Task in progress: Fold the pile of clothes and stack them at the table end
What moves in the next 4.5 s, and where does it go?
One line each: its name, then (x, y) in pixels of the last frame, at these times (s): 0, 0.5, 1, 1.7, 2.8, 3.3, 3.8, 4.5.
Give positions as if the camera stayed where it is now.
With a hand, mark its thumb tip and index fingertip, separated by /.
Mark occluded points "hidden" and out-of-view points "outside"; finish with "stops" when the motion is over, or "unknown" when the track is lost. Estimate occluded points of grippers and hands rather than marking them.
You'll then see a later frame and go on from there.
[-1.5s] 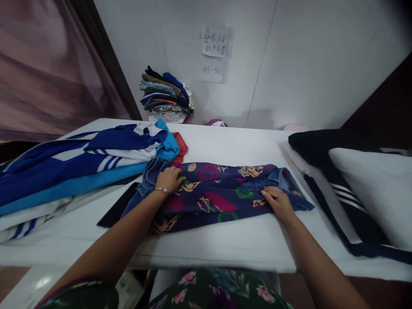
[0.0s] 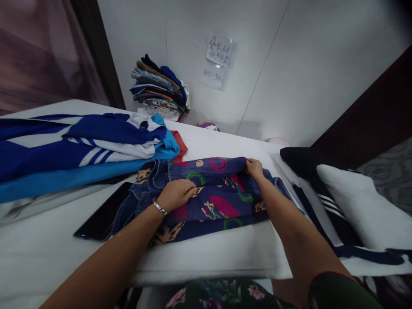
patterned navy shirt with denim trim: (209, 197) (208, 198) (208, 198) (208, 198) (212, 191) (219, 198) (212, 196) (212, 201)
left hand: (196, 189)/(194, 193) (190, 187)/(190, 184) (184, 173)/(185, 169) (177, 176)/(174, 172) (175, 221)/(190, 209) (182, 237)/(189, 219) (162, 222)/(176, 213) (197, 210)/(195, 202)
right hand: (245, 163)/(242, 164) (237, 173)/(243, 158) (231, 154)/(237, 145) (236, 177)/(237, 165) (304, 211)/(292, 200) (305, 227)/(298, 209) (301, 219)/(291, 209) (278, 211)/(276, 204)

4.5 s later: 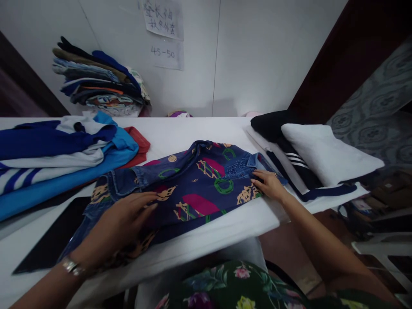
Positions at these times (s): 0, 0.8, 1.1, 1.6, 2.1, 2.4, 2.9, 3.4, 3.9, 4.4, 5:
left hand: (156, 205)/(159, 197) (207, 182)/(204, 181) (204, 172)/(200, 175) (200, 174)/(200, 173) (197, 175)/(199, 174) (210, 181)/(210, 172) (217, 199)/(217, 182) (185, 223)/(181, 200) (150, 237)/(148, 216) (123, 236)/(123, 222) (149, 192)/(142, 184)
right hand: (251, 180)/(249, 174) (263, 183)/(259, 178) (263, 182)/(261, 181) (262, 177)/(259, 177) (230, 198)/(227, 180) (229, 197)/(227, 180) (255, 189)/(252, 176) (221, 196)/(216, 181) (210, 197)/(204, 182) (208, 201)/(201, 185) (211, 172)/(208, 160)

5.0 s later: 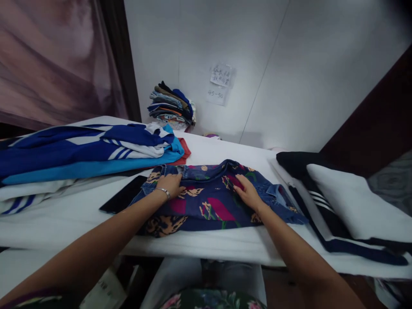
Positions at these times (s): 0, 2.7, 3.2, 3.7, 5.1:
patterned navy shirt with denim trim: (209, 197) (205, 198) (200, 204) (199, 204) (203, 206)
left hand: (185, 187)/(181, 179) (176, 159)/(176, 161) (172, 167)/(176, 166) (176, 166)/(176, 168) (184, 171)/(184, 168)
right hand: (235, 186)/(234, 176) (253, 171)/(253, 175) (241, 157)/(242, 157) (243, 145)/(243, 147) unknown

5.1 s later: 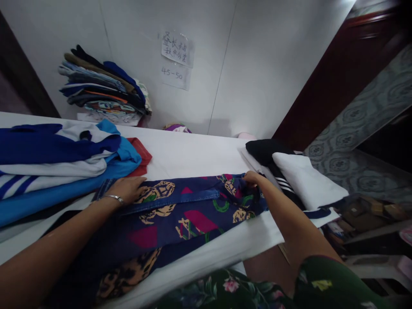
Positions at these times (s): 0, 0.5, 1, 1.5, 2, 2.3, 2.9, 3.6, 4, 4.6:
patterned navy shirt with denim trim: (180, 219) (179, 218) (180, 216) (179, 217) (179, 218) (180, 217) (182, 219) (177, 218) (183, 212) (186, 211)
left hand: (146, 186)/(145, 180) (144, 182)/(140, 185) (153, 189)/(154, 184) (156, 197)/(162, 198) (159, 193)/(159, 194) (161, 196)/(161, 183) (154, 199)/(147, 186) (140, 196)/(129, 186) (173, 207)/(172, 193) (172, 208)/(172, 193)

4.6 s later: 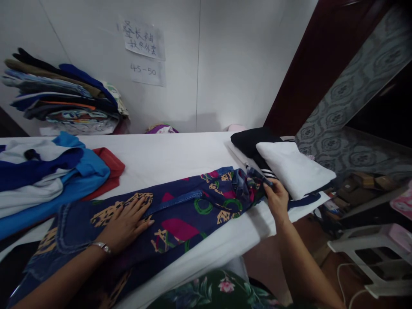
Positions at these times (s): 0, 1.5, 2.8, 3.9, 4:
left hand: (150, 221)/(151, 203) (143, 233)/(161, 222) (122, 201)/(117, 200) (161, 220)/(166, 210) (160, 222)/(164, 211)
right hand: (264, 184)/(264, 181) (227, 189)/(219, 179) (223, 173)/(222, 173) (205, 187)/(204, 178) (206, 185)/(205, 176)

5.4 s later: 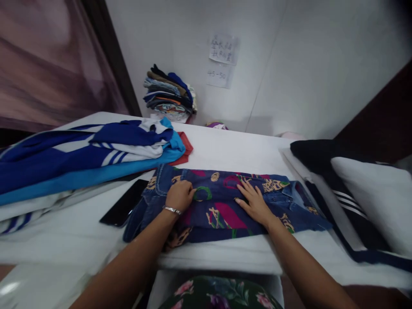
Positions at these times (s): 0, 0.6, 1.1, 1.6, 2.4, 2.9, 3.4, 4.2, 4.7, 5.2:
left hand: (195, 188)/(191, 193) (191, 186)/(191, 189) (186, 184)/(181, 176) (182, 183)/(177, 175) (203, 190)/(199, 177) (203, 190)/(199, 177) (204, 190)/(200, 178) (209, 199)/(208, 199) (201, 201)/(207, 201) (192, 191)/(196, 191)
right hand: (237, 199)/(236, 184) (231, 209)/(228, 193) (229, 213)/(225, 196) (229, 214)/(224, 199) (258, 180)/(262, 173) (269, 185)/(270, 178) (247, 198)/(246, 185) (242, 199)/(238, 194) (241, 202)/(237, 196) (222, 207)/(219, 194)

